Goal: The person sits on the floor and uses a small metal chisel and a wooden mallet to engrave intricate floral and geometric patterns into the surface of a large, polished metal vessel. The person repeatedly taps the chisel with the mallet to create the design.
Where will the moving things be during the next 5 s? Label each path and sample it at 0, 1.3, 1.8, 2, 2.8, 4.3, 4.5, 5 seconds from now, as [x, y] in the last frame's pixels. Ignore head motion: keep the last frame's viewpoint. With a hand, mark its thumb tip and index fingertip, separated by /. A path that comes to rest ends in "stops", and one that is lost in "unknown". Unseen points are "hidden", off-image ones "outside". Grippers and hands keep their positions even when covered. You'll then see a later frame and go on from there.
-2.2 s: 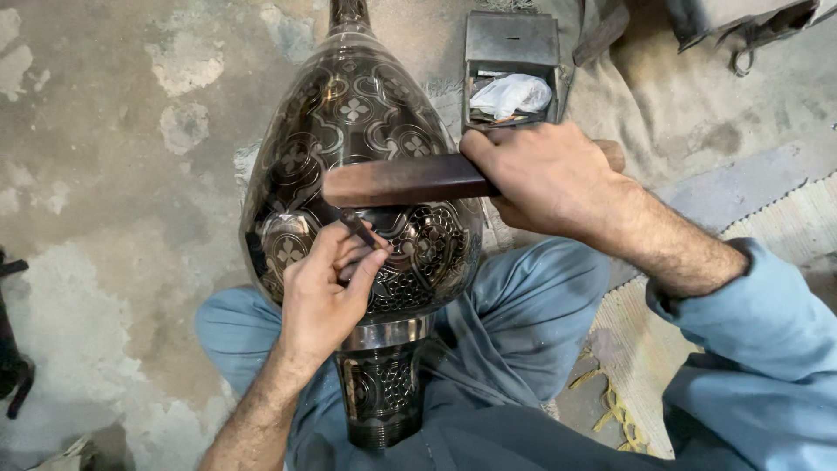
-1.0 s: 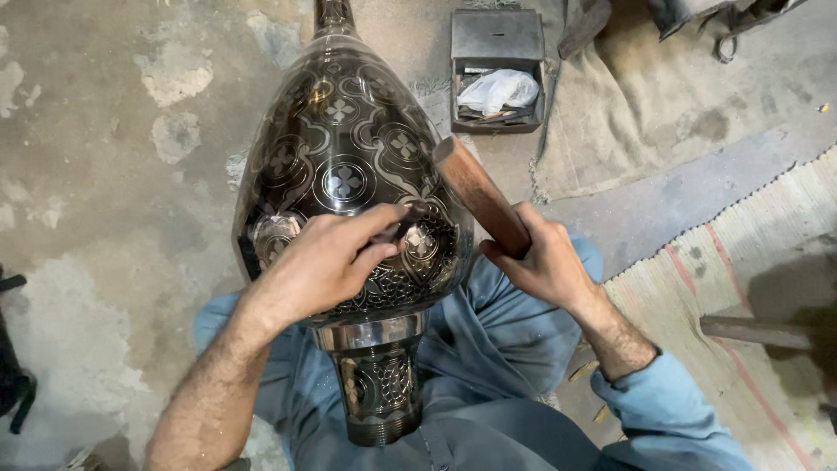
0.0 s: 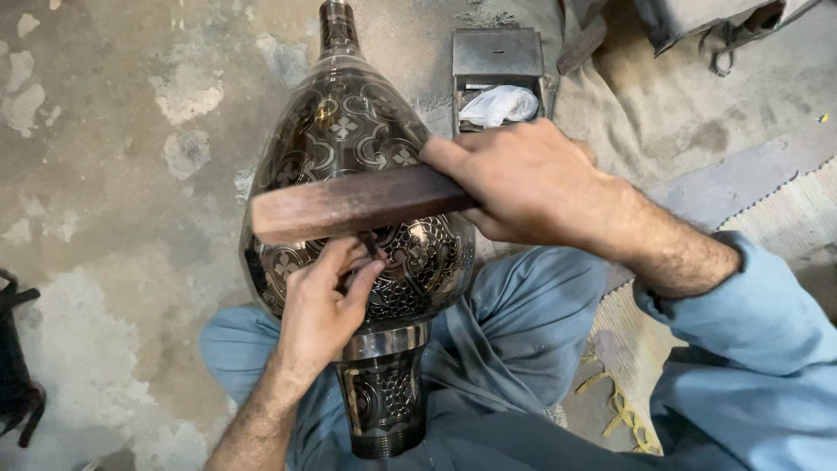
wooden mallet bar: [412, 191] [463, 207] [523, 243] [475, 232] [412, 204] [386, 207] [408, 171] [471, 202]
small metal chisel: [371, 246] [406, 243] [446, 252] [397, 238] [375, 257] [370, 257] [382, 242] [403, 244]
left hand: [378, 263]/[362, 233] [404, 265]/[407, 233] [418, 271]/[444, 240] [393, 262]/[394, 228] [381, 269]/[363, 245] [380, 271]/[368, 258] [388, 267]/[378, 234] [402, 264]/[397, 228]
right hand: [462, 208]/[445, 163] [497, 228]/[494, 194] [493, 271]/[507, 235] [485, 267]/[496, 239] [469, 206]/[449, 173] [450, 222]/[414, 164] [462, 204]/[456, 152] [518, 222]/[506, 189]

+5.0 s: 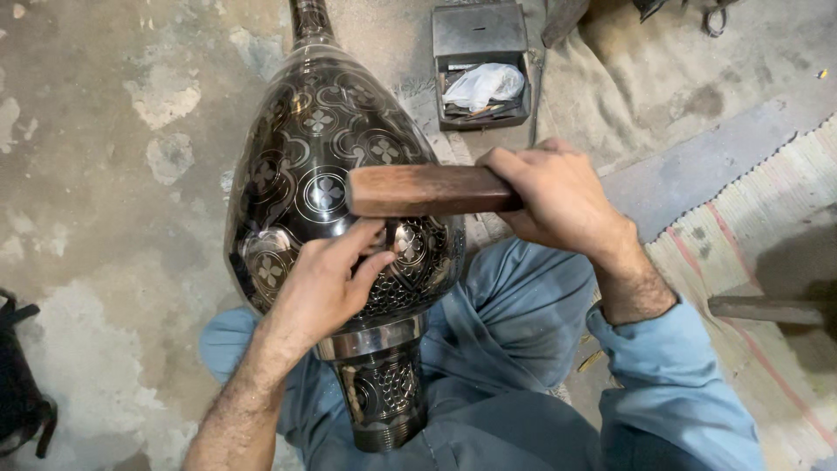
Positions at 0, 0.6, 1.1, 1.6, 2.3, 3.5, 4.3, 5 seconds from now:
wooden mallet bar: [458, 188] [490, 235] [497, 251] [476, 230] [486, 207] [398, 171] [522, 192] [534, 293]
small metal chisel: [390, 237] [428, 240] [444, 236] [420, 236] [401, 237] [373, 237] [426, 242] [444, 279]
left hand: [390, 257]/[383, 221] [407, 263]/[421, 237] [423, 257]/[450, 225] [409, 265]/[422, 232] [393, 265]/[396, 225] [382, 262]/[369, 233] [407, 264]/[425, 229] [412, 286]/[452, 276]
right hand: [507, 206]/[491, 174] [491, 261]/[503, 240] [474, 275]/[491, 264] [485, 264]/[490, 234] [506, 230]/[507, 200] [439, 197]/[443, 154] [478, 229]/[496, 220] [500, 265]/[524, 255]

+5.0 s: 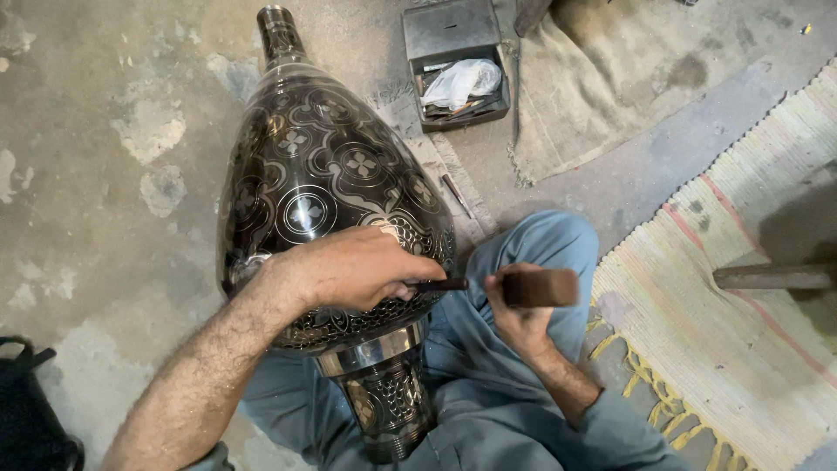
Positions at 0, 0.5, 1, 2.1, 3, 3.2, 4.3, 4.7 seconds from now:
wooden mallet bar: [531, 288] [471, 254] [386, 183] [545, 228] [538, 223] [538, 225] [540, 236] [471, 238]
small metal chisel: [438, 284] [350, 257] [352, 264] [206, 369] [199, 320] [205, 294] [272, 251] [325, 246]
left hand: [407, 294]/[446, 280] [358, 274]/[348, 248] [365, 280]/[349, 258] [227, 345]/[198, 354] [223, 317]/[196, 305] [233, 303]/[208, 281] [289, 277]/[280, 241] [319, 275]/[334, 234]
right hand: [494, 263]/[517, 251] [471, 283]/[480, 262] [450, 207]/[447, 157] [510, 230]/[522, 223] [502, 226]/[514, 216] [502, 226]/[514, 218] [504, 255]/[519, 242] [478, 271]/[493, 233]

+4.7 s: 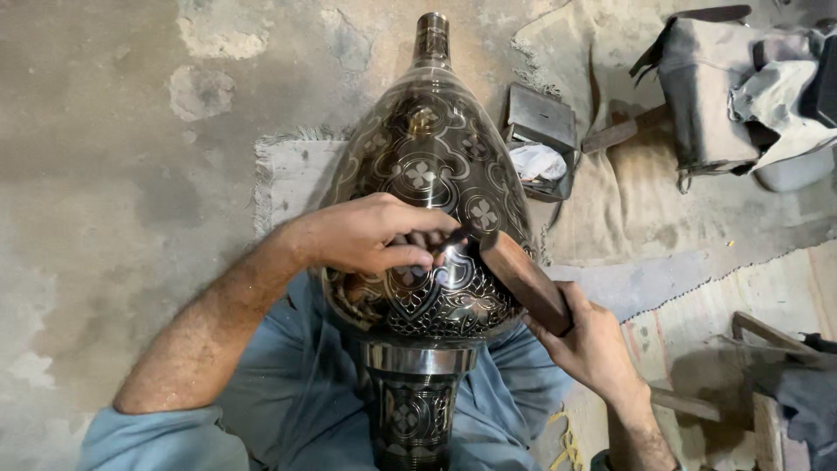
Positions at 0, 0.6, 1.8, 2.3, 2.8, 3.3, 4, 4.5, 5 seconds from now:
wooden mallet bar: [532, 288] [560, 279] [452, 164] [391, 141] [400, 155] [384, 136] [526, 207] [550, 309] [528, 239]
small metal chisel: [449, 242] [462, 269] [384, 238] [364, 247] [364, 247] [381, 227] [446, 239] [460, 284] [451, 220]
left hand: [428, 266]/[463, 236] [433, 283]/[475, 265] [400, 258]/[386, 232] [393, 263]/[372, 245] [389, 261]/[366, 249] [401, 256]/[390, 235] [425, 265]/[447, 227] [426, 288]/[464, 278] [428, 252]/[463, 219]
right hand: [529, 318]/[553, 291] [551, 299]/[583, 273] [469, 168]/[443, 127] [405, 145]/[373, 107] [386, 177]/[355, 149] [459, 168]/[429, 129] [540, 250]/[545, 205] [541, 308]/[555, 282] [550, 276]/[563, 244]

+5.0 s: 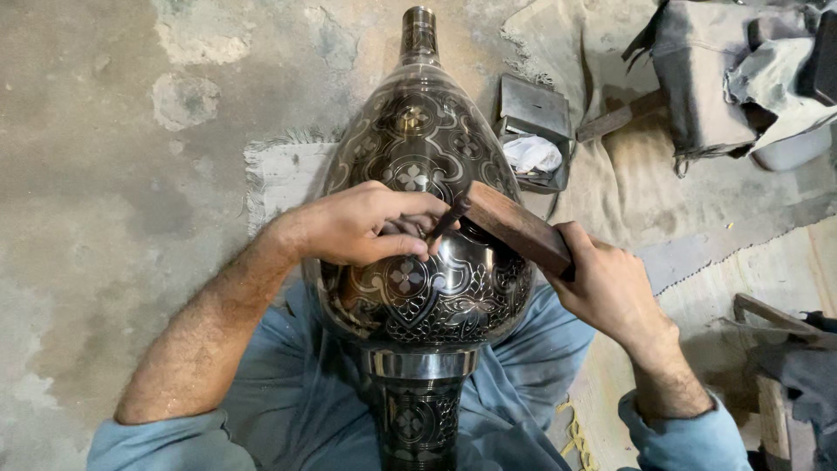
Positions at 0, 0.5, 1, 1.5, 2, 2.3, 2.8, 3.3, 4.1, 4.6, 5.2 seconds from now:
wooden mallet bar: [526, 235] [537, 203] [514, 119] [457, 168] [590, 282] [525, 246] [476, 155] [407, 112] [475, 146] [411, 140] [440, 146]
small metal chisel: [446, 222] [452, 230] [422, 209] [413, 216] [454, 268] [447, 252] [417, 215] [389, 219] [369, 223] [367, 234] [394, 215]
left hand: [424, 256]/[458, 221] [422, 250]/[456, 218] [408, 245]/[426, 199] [405, 245]/[416, 205] [424, 273]/[460, 260] [425, 263]/[464, 247] [406, 249]/[418, 205] [396, 249]/[391, 206] [389, 248]/[376, 222] [386, 250]/[365, 229] [403, 240]/[396, 198]
right hand: [550, 271]/[561, 238] [533, 235]/[553, 203] [498, 198]/[509, 140] [493, 198]/[496, 147] [535, 283]/[563, 246] [531, 270]/[546, 234] [499, 198]/[501, 141] [463, 164]/[452, 119] [478, 166]/[460, 143] [402, 138]/[362, 111] [460, 157]/[428, 116]

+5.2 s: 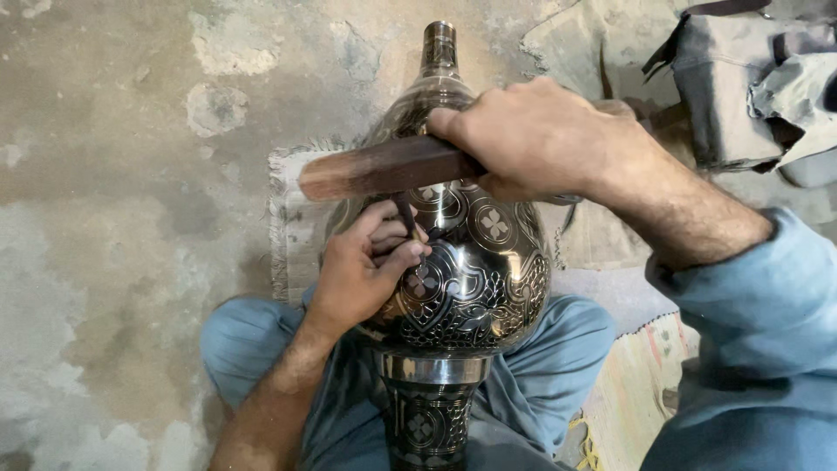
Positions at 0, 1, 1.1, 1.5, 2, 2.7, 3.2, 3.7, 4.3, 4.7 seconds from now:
wooden mallet bar: [458, 156] [340, 190] [407, 157] [447, 148] [506, 135] [536, 207] [580, 187] [535, 215] [543, 207] [525, 221]
small metal chisel: [411, 221] [372, 252] [381, 246] [399, 229] [435, 219] [446, 233] [451, 239] [443, 239] stops
left hand: [418, 246]/[413, 205] [402, 266]/[385, 250] [403, 264]/[388, 249] [414, 254]/[405, 227] [430, 252]/[438, 209] [432, 261]/[453, 219] [431, 264]/[457, 218] [424, 269]/[450, 224] [423, 272]/[452, 230] [425, 276]/[452, 240]
right hand: [477, 166]/[446, 127] [375, 200]/[359, 173] [379, 193]/[360, 160] [453, 158]/[418, 126] [516, 198]/[517, 153] [551, 233]/[562, 194] [548, 243]/[564, 205] [551, 257]/[562, 227] [544, 246]/[551, 205] [540, 251]/[546, 210]

